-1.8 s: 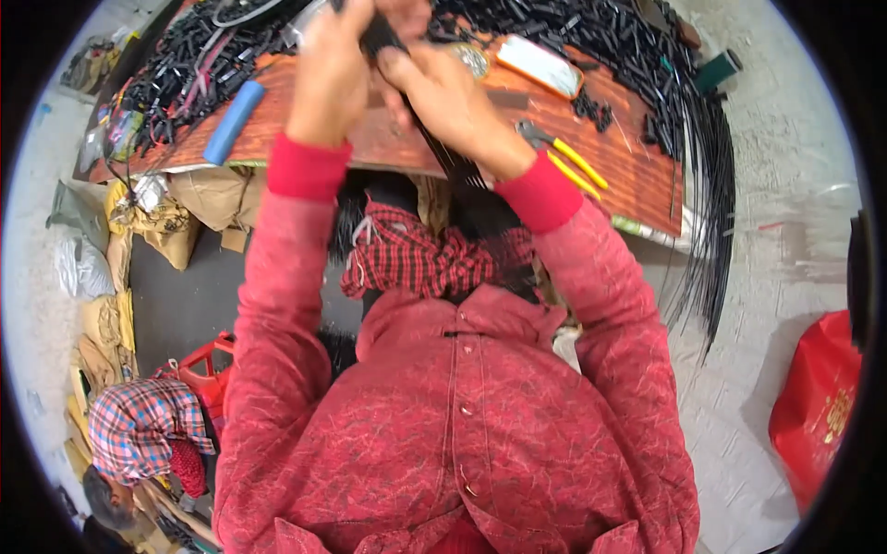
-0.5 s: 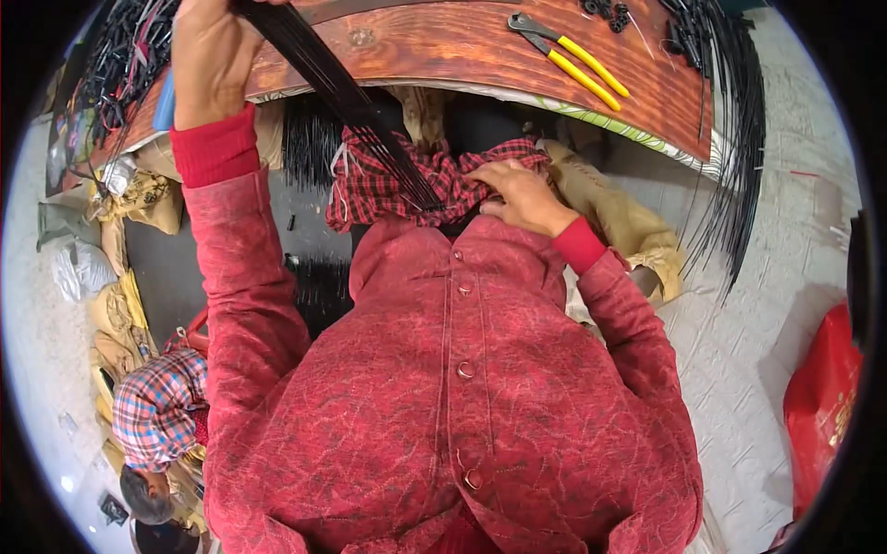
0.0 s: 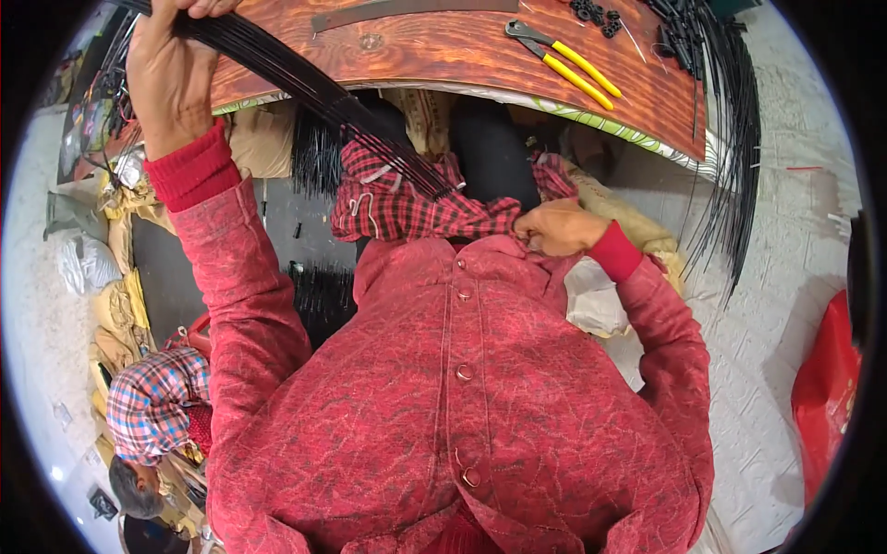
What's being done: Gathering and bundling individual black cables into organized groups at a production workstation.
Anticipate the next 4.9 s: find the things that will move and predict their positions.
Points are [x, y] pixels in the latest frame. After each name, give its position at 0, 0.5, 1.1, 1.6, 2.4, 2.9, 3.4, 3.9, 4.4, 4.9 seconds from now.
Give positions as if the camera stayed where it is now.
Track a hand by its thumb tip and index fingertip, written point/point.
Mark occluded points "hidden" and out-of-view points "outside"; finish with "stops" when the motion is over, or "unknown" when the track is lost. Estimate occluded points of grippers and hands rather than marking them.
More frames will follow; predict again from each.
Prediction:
bundle of thin black rods: [312, 90] [325, 65] outside [362, 24] [407, 77] [451, 241] [453, 243] [448, 237] [454, 233] [457, 235]
left hand: outside outside outside outside outside [441, 41]/[469, 57] [440, 39]/[479, 46] [382, 26]/[409, 24] [391, 27]/[412, 18] [398, 39]/[417, 32]
right hand: [537, 240]/[533, 235] [489, 210]/[475, 195] [486, 220]/[477, 214] outside [431, 33]/[415, 28] [464, 90]/[453, 91] [434, 82]/[417, 93] [419, 85]/[407, 90] [432, 63]/[405, 65] [433, 66]/[417, 73]

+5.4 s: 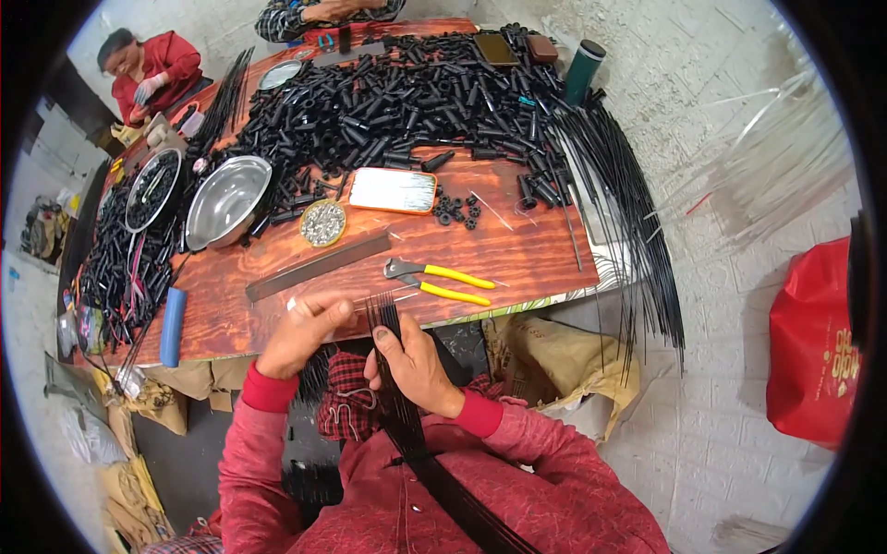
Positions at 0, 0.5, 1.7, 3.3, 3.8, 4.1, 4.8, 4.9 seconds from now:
bundle of thin black rods: [412, 446] [436, 415] [404, 425] [407, 424] [407, 434] [400, 451] [396, 459] [397, 459]
left hand: [344, 301]/[360, 294] [355, 187]/[364, 181] [203, 251]/[196, 245] [288, 210]/[282, 202] [285, 222]/[284, 212] [306, 306]/[316, 293] [297, 313]/[310, 300] [299, 314]/[313, 303]
right hand: [381, 327]/[377, 331] [427, 300]/[422, 308] [389, 309]/[388, 315] [386, 314]/[388, 324] [377, 322]/[378, 328] [352, 342]/[348, 343] [340, 350]/[329, 342] [339, 350]/[327, 341]

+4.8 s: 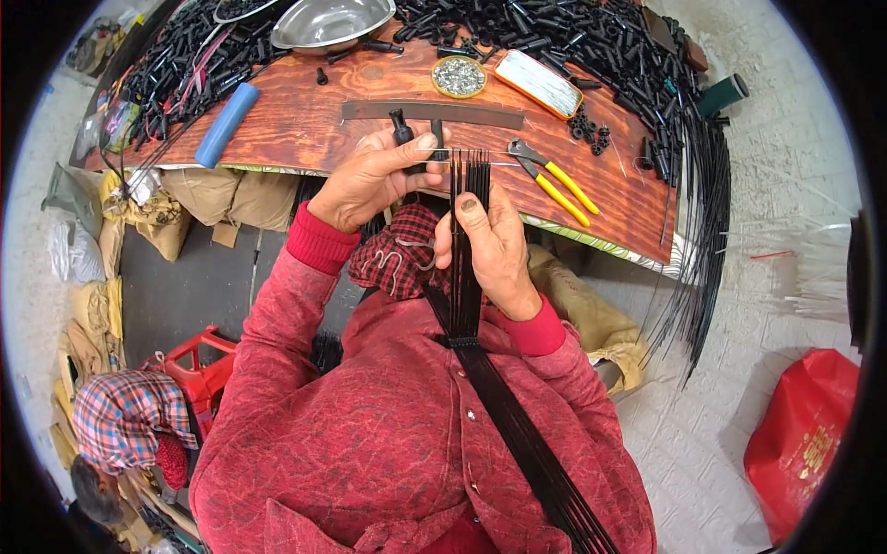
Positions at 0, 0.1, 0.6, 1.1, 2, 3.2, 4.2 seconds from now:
black plastic tip cap: [402, 130] [404, 133] [406, 133] [407, 133] [383, 145] [399, 148] [368, 164]
left hand: [427, 135]/[441, 132] [428, 137]/[441, 135] [433, 137]/[454, 131] [431, 143]/[451, 136] [409, 152]/[435, 138] [446, 165]/[448, 142] [425, 165]/[431, 143]

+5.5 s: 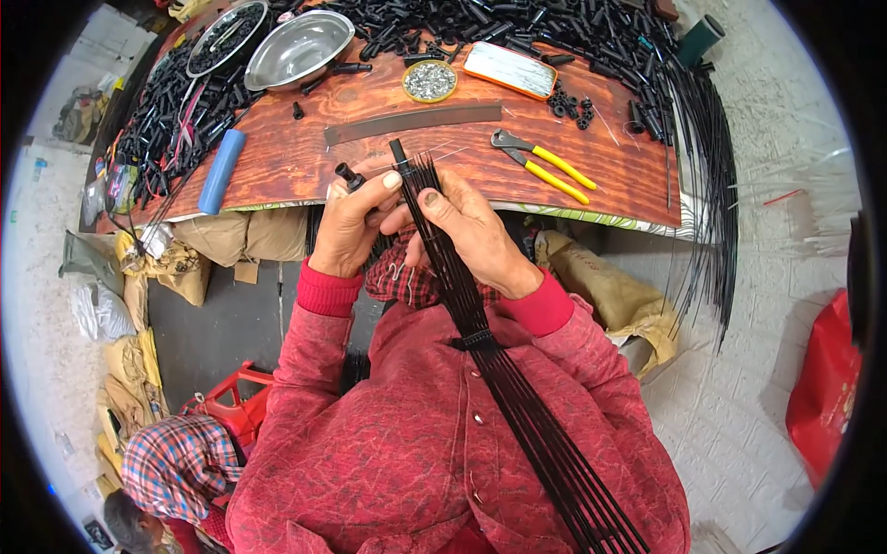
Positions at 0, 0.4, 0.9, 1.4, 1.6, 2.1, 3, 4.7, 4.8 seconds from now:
short black plastic sleeve: [399, 155] [403, 152] [412, 150] [406, 153] [414, 151] [421, 150] [393, 170] stops
black plastic tip cap: [351, 177] [355, 175] [358, 161] [350, 174] [368, 168] [351, 150] [371, 125] [372, 142] [371, 143]
left hand: [392, 175]/[401, 161] [397, 171]/[410, 153] [380, 164]/[391, 150] [390, 169]/[385, 176] [407, 164]/[397, 168] [361, 151]/[384, 134] [356, 122]/[395, 105] [372, 165]/[385, 119] [383, 179]/[383, 119]
right hand: [427, 185]/[394, 175] [431, 176]/[395, 175] [433, 178]/[406, 179] [427, 181]/[402, 176] [433, 180]/[411, 179] [440, 176]/[419, 178] [415, 190]/[390, 189] [415, 190]/[394, 196] [414, 190]/[394, 196]

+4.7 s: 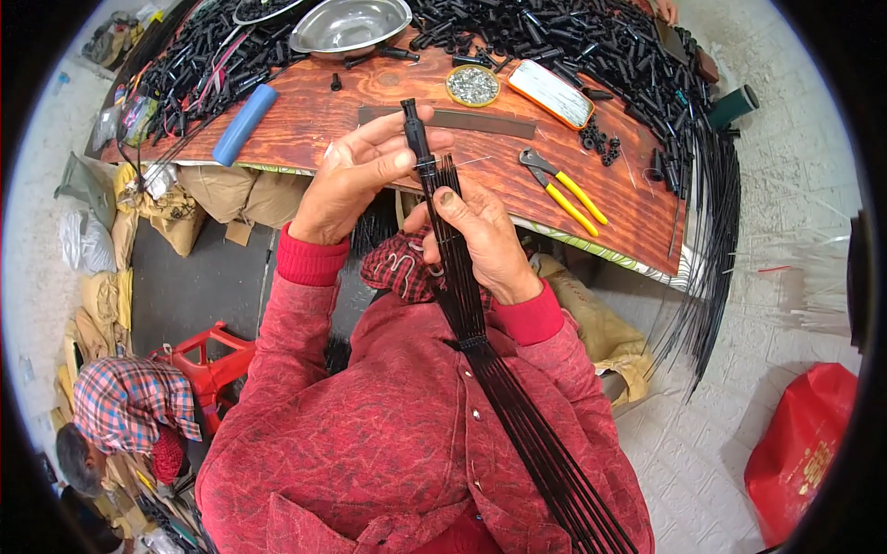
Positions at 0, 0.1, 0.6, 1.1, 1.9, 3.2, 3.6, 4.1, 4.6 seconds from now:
bundle of thin black rods: [471, 338] [470, 337] [472, 336] [474, 339] [456, 165] [417, 136] [410, 141] [406, 150] [412, 154]
black plastic tip cap: [414, 130] [413, 130] [412, 131] [405, 138] [481, 57] [422, 23] [414, 26] stops
left hand: [411, 152]/[430, 111] [418, 168]/[429, 110] [418, 176]/[421, 110] [407, 183]/[420, 124] [439, 253]/[416, 120] [416, 62]/[422, 51] [412, 66]/[417, 49] [408, 72]/[411, 54] [408, 71]/[409, 53]
right hand: [444, 187]/[421, 188] [444, 186]/[421, 188] [442, 185]/[421, 188] [438, 191]/[409, 193] [479, 93]/[466, 94] [417, 90]/[437, 56] [411, 94]/[429, 59] [406, 98]/[422, 63] [415, 104]/[432, 70]

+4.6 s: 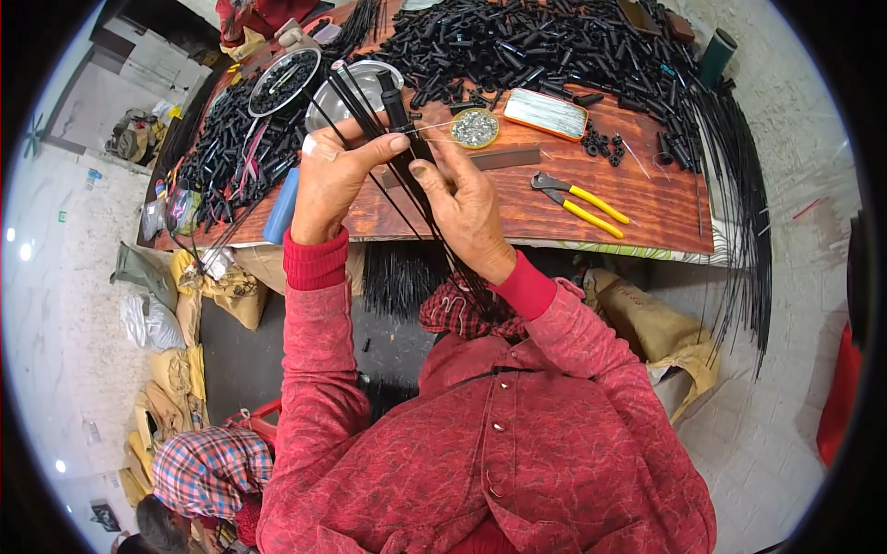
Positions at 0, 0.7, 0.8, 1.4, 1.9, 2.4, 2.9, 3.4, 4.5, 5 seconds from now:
bundle of thin black rods: [427, 208] [430, 216] [430, 217] [432, 218] [430, 222] [432, 228] [431, 223] [435, 226] [435, 218] [454, 214]
black plastic tip cap: [392, 101] [384, 106] [381, 106] [386, 108] [380, 113] [382, 111] [388, 105] [389, 110] [403, 114] [436, 107]
left hand: [402, 139]/[399, 122] [397, 145]/[393, 123] [396, 145]/[392, 123] [397, 151]/[393, 131] [395, 156]/[391, 135] [396, 153]/[392, 129] [399, 148]/[389, 127] [396, 153]/[393, 133] [411, 161]/[408, 138] [430, 165]/[426, 128]
right hand: [417, 165]/[424, 131] [420, 168]/[417, 164] [421, 169]/[419, 165] [422, 179]/[427, 179] [424, 175]/[422, 181] [428, 175]/[427, 174] [426, 171]/[428, 162] [426, 174]/[424, 169] [431, 171]/[428, 179] [460, 166]/[449, 168]

